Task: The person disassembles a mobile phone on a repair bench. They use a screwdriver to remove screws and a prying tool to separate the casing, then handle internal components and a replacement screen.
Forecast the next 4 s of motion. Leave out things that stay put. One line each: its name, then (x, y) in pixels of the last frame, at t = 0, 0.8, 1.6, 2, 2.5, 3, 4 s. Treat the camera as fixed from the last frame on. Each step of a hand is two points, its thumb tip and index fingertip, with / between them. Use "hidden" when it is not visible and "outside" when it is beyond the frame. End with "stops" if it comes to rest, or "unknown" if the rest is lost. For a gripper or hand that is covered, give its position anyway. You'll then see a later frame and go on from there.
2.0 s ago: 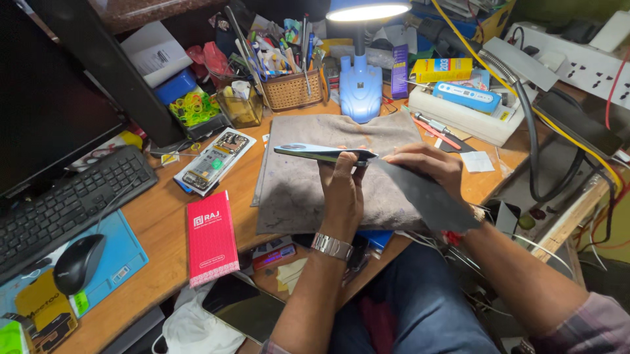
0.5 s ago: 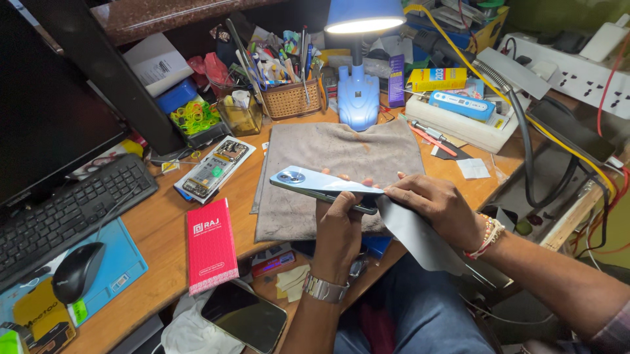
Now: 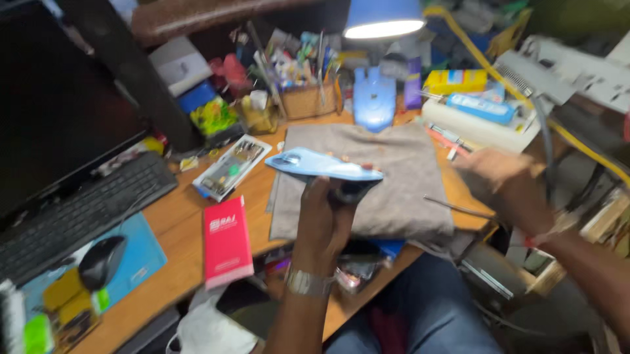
smartphone body: (327, 178) (331, 206) (339, 214) (346, 195) (360, 146) (330, 147) (338, 150)
light blue phone back cover: (324, 165) (327, 190) (338, 198) (342, 184) (367, 121) (337, 132) hidden
thin black prying sheet with printed back: (472, 182) (432, 139) (432, 139) (432, 139) (432, 139) (432, 139) (426, 128)
left hand: (325, 179)/(331, 162) (328, 208)/(343, 177) (345, 206)/(359, 195) (365, 194)/(378, 197) (374, 179)/(344, 127) (354, 150)/(328, 120) (338, 124)/(330, 111)
right hand: (467, 174)/(458, 164) (391, 205)/(383, 191) (398, 219)/(389, 182) (392, 216)/(376, 198) (371, 125)/(374, 138) (334, 124)/(339, 136) (426, 156)/(452, 142)

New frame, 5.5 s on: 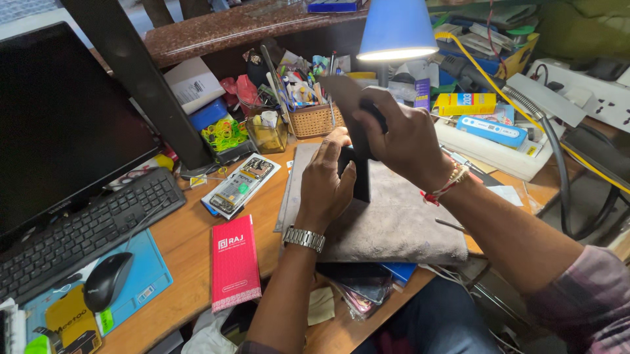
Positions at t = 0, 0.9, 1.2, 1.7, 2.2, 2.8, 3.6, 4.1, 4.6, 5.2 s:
smartphone body: (358, 177) (359, 176) (359, 172) (357, 175) (356, 176) (352, 169) (352, 171) (351, 171) (349, 164) (351, 173)
thin black prying sheet with printed back: (350, 110) (344, 102) (364, 89) (349, 125) (371, 143) (368, 109) (369, 134) (362, 138) (369, 156) (398, 155)
left hand: (352, 161)/(349, 138) (350, 165)/(347, 135) (349, 162)/(348, 140) (349, 164)/(344, 136) (352, 164)/(343, 143) (370, 172)/(346, 146) (366, 162)/(347, 146) (363, 158)/(349, 139) (360, 151)/(343, 139) (366, 171)/(343, 147)
right hand: (362, 114)/(369, 95) (354, 109)/(361, 88) (360, 136)/(370, 131) (369, 152)/(369, 146) (372, 164)/(377, 164) (365, 149)/(371, 143) (367, 161)/(375, 152) (366, 160)/(372, 157) (365, 177)/(373, 178) (379, 184)/(389, 185)

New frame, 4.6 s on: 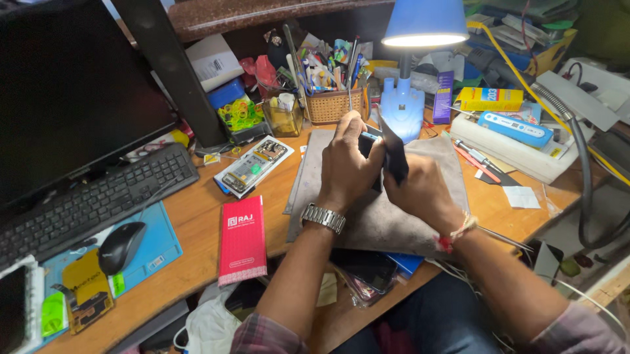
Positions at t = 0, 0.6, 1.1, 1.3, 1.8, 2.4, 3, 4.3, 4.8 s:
smartphone body: (370, 154) (371, 164) (362, 174) (365, 176) (357, 158) (361, 154) (361, 162) (371, 182) (408, 199)
light blue phone back cover: hidden hidden (361, 146) (358, 145) (369, 139) (376, 137) (369, 132) (368, 168) (395, 184)
thin black prying sheet with printed back: (393, 148) (420, 149) (419, 175) (434, 151) (402, 171) (408, 175) (387, 174) (433, 151) (433, 151)
left hand: (383, 142)/(366, 129) (387, 163)/(365, 137) (363, 152)/(343, 147) (362, 155)/(342, 147) (371, 149)/(349, 147) (377, 150)/(356, 143) (371, 144)/(351, 136) (355, 182)/(339, 188) (409, 217)/(378, 176)
right hand: (384, 170)/(393, 171) (398, 177)/(408, 179) (404, 174)/(404, 166) (389, 180)/(400, 178) (380, 179)/(391, 178) (385, 182)/(389, 176) (381, 188)/(389, 186) (394, 186)/(394, 156) (416, 180)/(407, 142)

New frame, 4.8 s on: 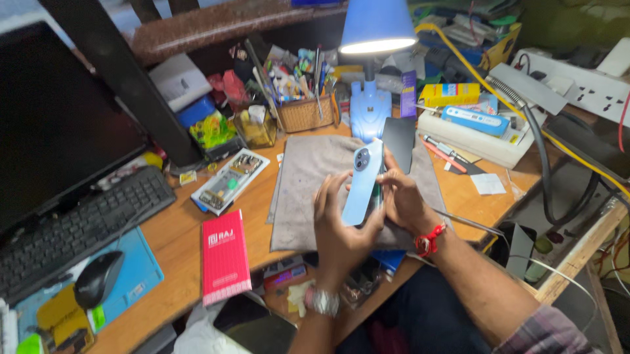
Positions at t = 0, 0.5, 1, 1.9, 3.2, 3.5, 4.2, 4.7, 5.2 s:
smartphone body: (376, 195) (373, 205) (370, 202) (371, 200) (385, 196) (391, 200) (390, 203) (385, 208) (385, 207)
light blue phone back cover: (362, 182) (359, 201) (360, 181) (360, 190) (391, 175) (395, 178) (397, 182) (395, 185) (396, 189)
left hand: (377, 211)/(343, 176) (365, 171)/(357, 144) (363, 164)/(357, 146) (359, 150)/(362, 143) (361, 171)/(350, 146) (362, 170)/(351, 150) (363, 167)/(351, 150) (358, 167)/(350, 155) (358, 165)/(350, 157)
right hand: (382, 176)/(371, 140) (367, 179)/(359, 155) (367, 182)/(354, 168) (363, 188)/(361, 157) (393, 186)/(378, 174) (394, 178)/(375, 177) (396, 181)/(377, 169) (387, 177)/(373, 166) (387, 179)/(374, 167)

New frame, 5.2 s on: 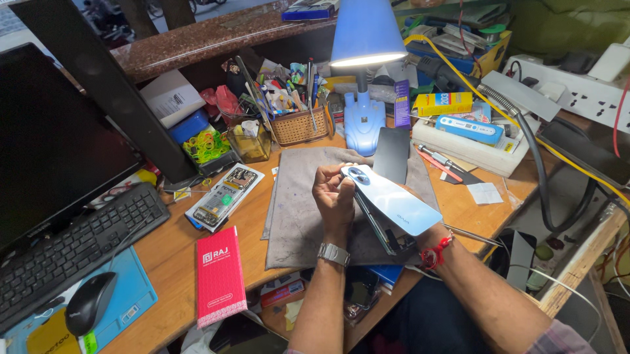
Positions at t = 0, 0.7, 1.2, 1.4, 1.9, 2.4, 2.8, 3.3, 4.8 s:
smartphone body: (380, 219) (368, 225) (369, 215) (371, 216) (382, 220) (382, 226) (381, 227) (377, 233) (372, 227)
light blue phone back cover: (391, 200) (385, 203) (371, 210) (376, 211) (390, 203) (387, 199) (384, 197) (373, 199) (338, 155)
left hand: (351, 178)/(343, 169) (343, 176)/(341, 166) (339, 180)/(340, 165) (338, 180)/(339, 164) (343, 181)/(345, 168) (344, 179)/(348, 170) (349, 181)/(350, 177) (345, 196)/(347, 191) (343, 183)/(343, 193)
right hand: (381, 189)/(367, 178) (375, 194)/(372, 181) (375, 173)/(366, 158) (376, 169)/(366, 160) (382, 161)/(369, 159) (378, 165)/(368, 165) (372, 175)/(364, 169) (367, 193)/(363, 187) (367, 181)/(366, 164)

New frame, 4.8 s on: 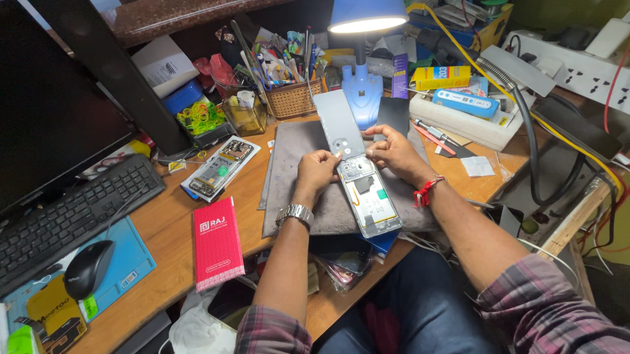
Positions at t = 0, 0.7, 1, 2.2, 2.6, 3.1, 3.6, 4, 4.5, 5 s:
smartphone body: (369, 197) (362, 195) (362, 198) (362, 198) (362, 198) (362, 198) (362, 198) (358, 198) (359, 202) (328, 175)
light blue phone back cover: (338, 124) (319, 116) (325, 128) stops
thin black prying sheet with printed back: (393, 116) (393, 116) (393, 116) (143, 257) (150, 259) stops
blue electric rotary tool: (465, 103) (465, 103) (465, 103) (465, 103) (465, 103) (465, 103) (465, 103) (442, 133) (425, 205) (447, 191)
left hand: (341, 154)/(342, 164) (316, 145)/(317, 144) (363, 188)/(341, 157) (153, 243)/(83, 251) (214, 226)/(187, 211) (397, 227)/(333, 194) (318, 212)/(305, 195) (360, 231)/(364, 249) (357, 228)/(360, 246) (287, 162)/(291, 167)
right hand: (366, 152)/(365, 135) (365, 155)/(366, 150) (385, 134)/(378, 129) (369, 178)/(363, 167) (366, 179)/(351, 172) (465, 112)/(469, 106) (462, 111)/(466, 87) (437, 143)/(435, 125) (416, 177)/(403, 194) (431, 166)/(425, 179)

